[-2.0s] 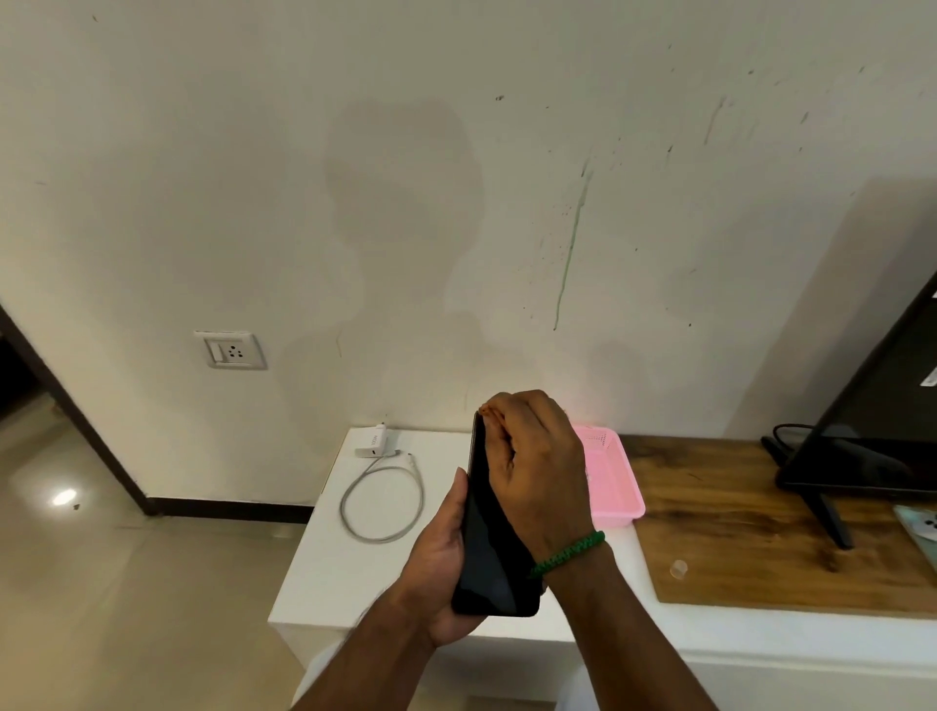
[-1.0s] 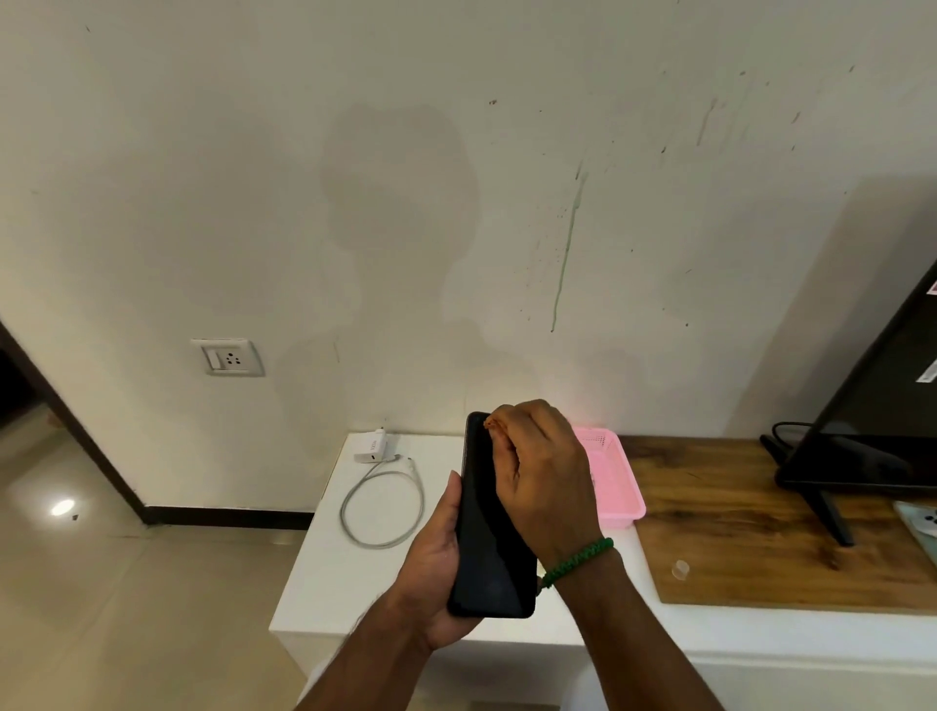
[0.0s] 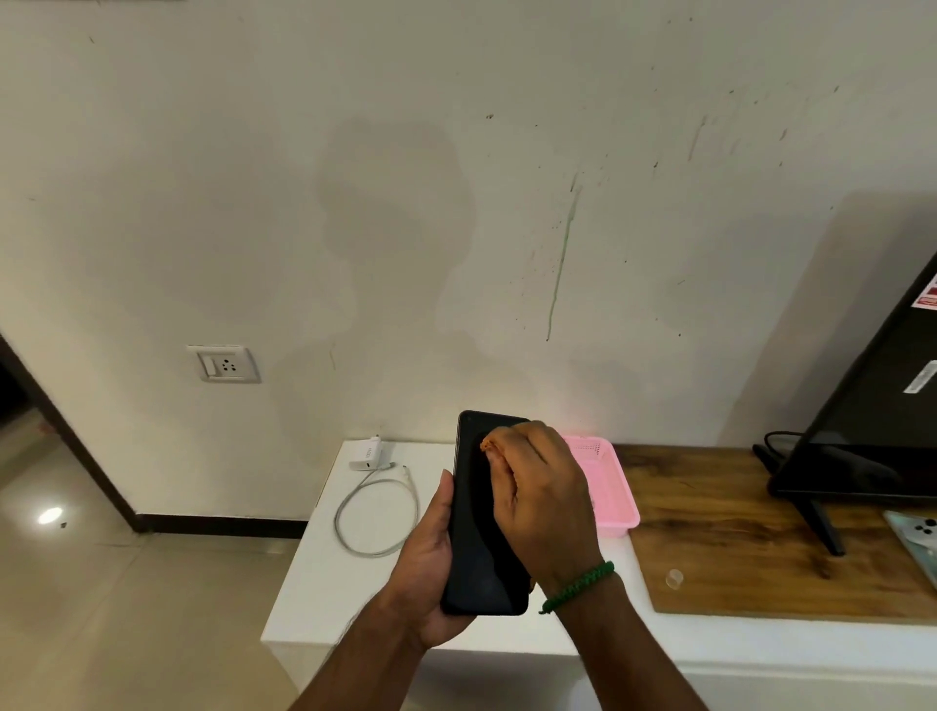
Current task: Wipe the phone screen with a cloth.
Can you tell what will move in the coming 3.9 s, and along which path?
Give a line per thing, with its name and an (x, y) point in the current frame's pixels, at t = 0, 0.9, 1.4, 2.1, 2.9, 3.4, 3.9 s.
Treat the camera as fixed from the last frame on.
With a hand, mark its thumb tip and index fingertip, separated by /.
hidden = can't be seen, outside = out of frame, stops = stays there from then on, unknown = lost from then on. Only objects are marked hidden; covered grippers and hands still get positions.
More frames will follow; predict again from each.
small orange cloth: (486, 444) (498, 455) (529, 420) (470, 439) (462, 460) (496, 448) (533, 415)
left hand: (450, 482)/(503, 484) (444, 482)/(505, 488) (453, 481)/(515, 500) (460, 479)/(515, 486) (447, 481)/(508, 489) (446, 478)/(504, 480) (450, 473)/(516, 488)
right hand: (498, 447)/(491, 441) (508, 458)/(502, 450) (535, 424)/(530, 421) (478, 443)/(473, 438) (464, 464)/(461, 459) (500, 455)/(499, 449) (542, 415)/(533, 412)

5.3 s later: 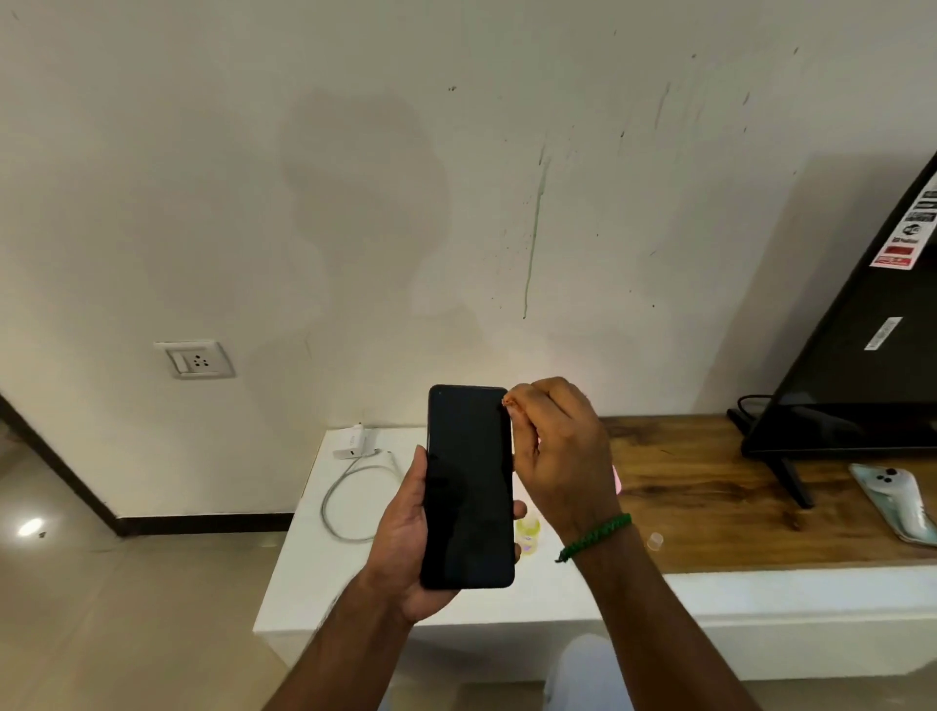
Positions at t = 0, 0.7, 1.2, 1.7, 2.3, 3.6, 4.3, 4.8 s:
black smartphone: (468, 485) (458, 476) (466, 480) (460, 479) (461, 473) (461, 477) (454, 473) (453, 469)
small orange cloth: (508, 400) (487, 454) (493, 419) (478, 447) (478, 429) (479, 416) (425, 458) (477, 428)
left hand: (430, 455)/(495, 461) (414, 449)/(471, 446) (421, 453)/(482, 452) (412, 455)/(468, 450) (419, 446)/(476, 445) (412, 452)/(471, 448) (423, 444)/(478, 447) (408, 447)/(469, 442)
right hand: (518, 400)/(513, 397) (494, 460)/(494, 449) (511, 420)/(497, 418) (487, 448)/(484, 446) (490, 436)/(482, 427) (485, 423)/(484, 415) (428, 449)/(428, 450) (478, 442)/(480, 430)

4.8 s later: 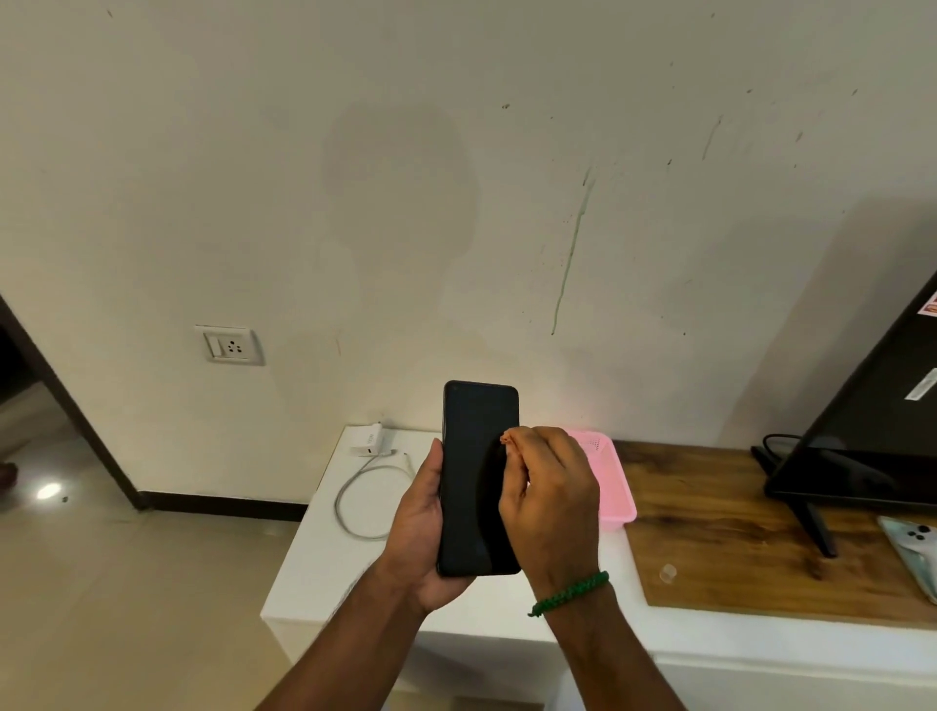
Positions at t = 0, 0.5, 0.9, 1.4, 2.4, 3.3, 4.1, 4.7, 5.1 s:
black smartphone: (480, 476) (477, 475) (472, 469) (486, 474) (488, 475) (480, 464) (476, 464) (472, 458) (480, 464)
small orange cloth: (507, 438) (438, 477) (432, 540) (470, 470) (485, 471) (493, 491) (506, 501) (505, 527) (508, 473)
left hand: (438, 450)/(498, 451) (445, 443)/(511, 450) (437, 443)/(503, 448) (459, 454)/(514, 455) (460, 449)/(515, 459) (444, 435)/(509, 445) (440, 434)/(507, 439) (433, 431)/(502, 433) (441, 437)/(507, 443)
right hand: (507, 452)/(510, 440) (560, 473)/(555, 430) (430, 532)/(432, 532) (479, 468)/(474, 459) (499, 464)/(489, 462) (502, 487)/(496, 484) (512, 500)/(513, 495) (510, 521)/(511, 518) (516, 486)/(514, 469)

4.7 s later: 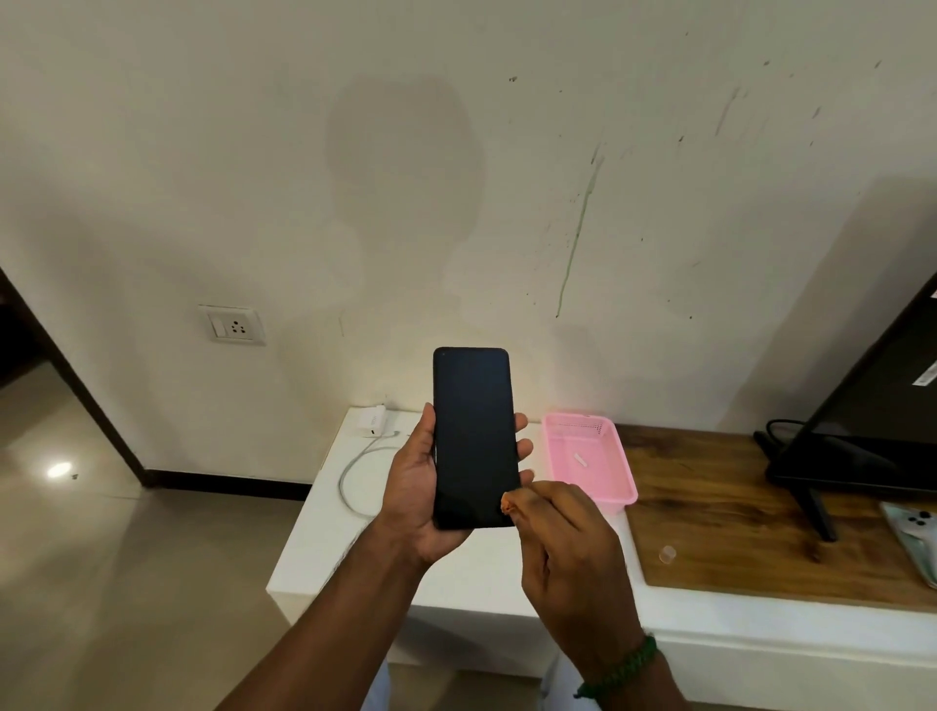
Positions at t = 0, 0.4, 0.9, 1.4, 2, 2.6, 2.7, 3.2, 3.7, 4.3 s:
small orange cloth: (507, 504) (510, 452) (449, 485) (501, 456) (447, 491) (518, 473) (514, 474) (446, 510) (523, 488) (452, 513)
left hand: (436, 410)/(504, 412) (444, 415)/(509, 422) (448, 416)/(521, 425) (442, 407)/(508, 411) (444, 405)/(516, 413) (441, 405)/(508, 404) (440, 403)/(507, 402) (444, 402)/(512, 404) (440, 398)/(505, 395) (428, 404)/(502, 402)
right hand: (512, 497)/(513, 495) (518, 464)/(516, 448) (449, 498)/(458, 487) (500, 470)/(504, 456) (445, 480)/(445, 486) (515, 476)/(523, 473) (504, 494)/(517, 477) (448, 504)/(447, 504) (509, 514)/(524, 489) (438, 539)/(451, 512)

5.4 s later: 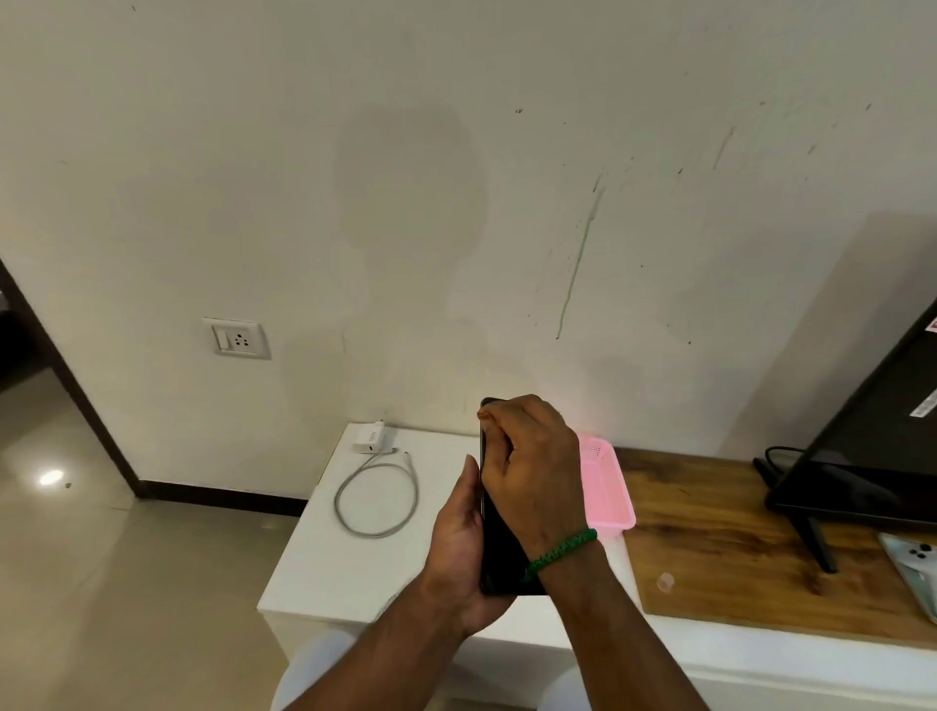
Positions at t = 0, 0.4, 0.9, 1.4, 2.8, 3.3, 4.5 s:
black smartphone: (514, 497) (519, 502) (514, 491) (506, 481) (484, 462) (508, 495) (498, 482)
small orange cloth: (483, 416) (507, 407) (536, 396) (545, 393) (513, 515) (540, 401) (496, 470)
left hand: (476, 463)/(542, 472) (482, 468)/(538, 473) (473, 462)/(530, 470) (468, 447)/(524, 454) (445, 429)/(510, 435) (479, 453)/(538, 468) (471, 448)/(523, 462)
right hand: (494, 425)/(482, 417) (511, 404)/(500, 401) (545, 398)/(536, 398) (553, 394)/(547, 391) (518, 532)/(512, 514) (554, 398)/(544, 398) (512, 474)/(498, 471)

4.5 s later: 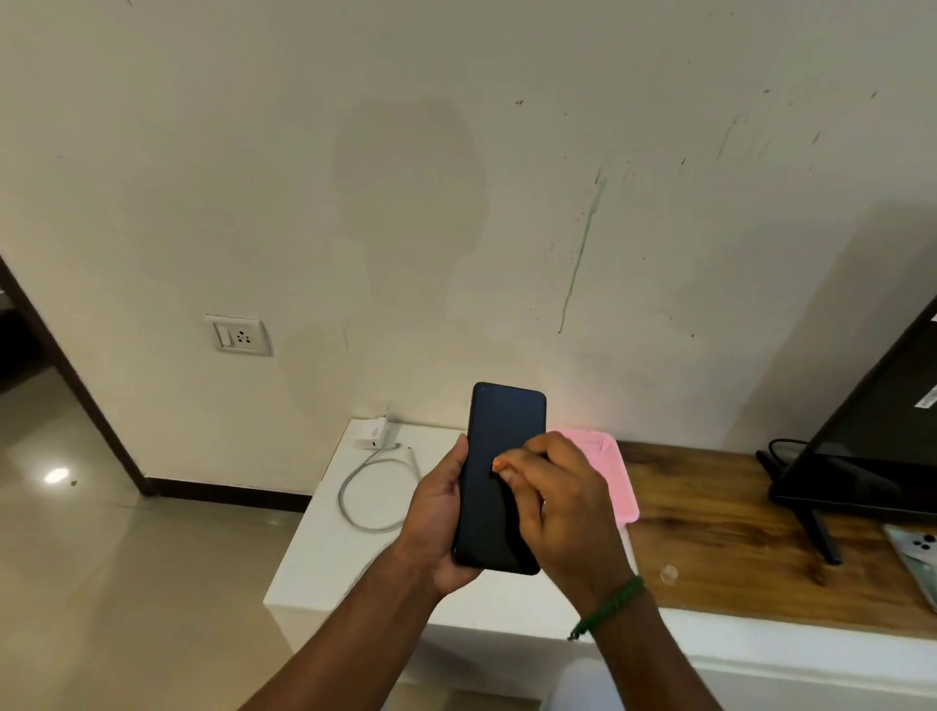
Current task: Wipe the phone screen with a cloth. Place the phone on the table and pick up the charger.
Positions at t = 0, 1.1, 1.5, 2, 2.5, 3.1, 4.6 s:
black smartphone: (502, 476) (485, 463) (496, 476) (509, 495) (510, 496) (491, 481) (473, 539)
small orange cloth: (499, 465) (456, 551) (469, 495) (483, 415) (506, 393) (545, 400) hidden
left hand: (474, 442)/(526, 456) (455, 432)/(514, 443) (445, 437)/(518, 456) (471, 461)/(522, 471) (479, 461)/(536, 477) (464, 445)/(520, 459) (457, 520)/(471, 527)
right hand: (515, 469)/(502, 465) (462, 570)/(456, 547) (482, 504)/(469, 493) (499, 415)/(485, 416) (518, 388)/(504, 389) (557, 396)/(550, 392) (592, 541)/(605, 544)

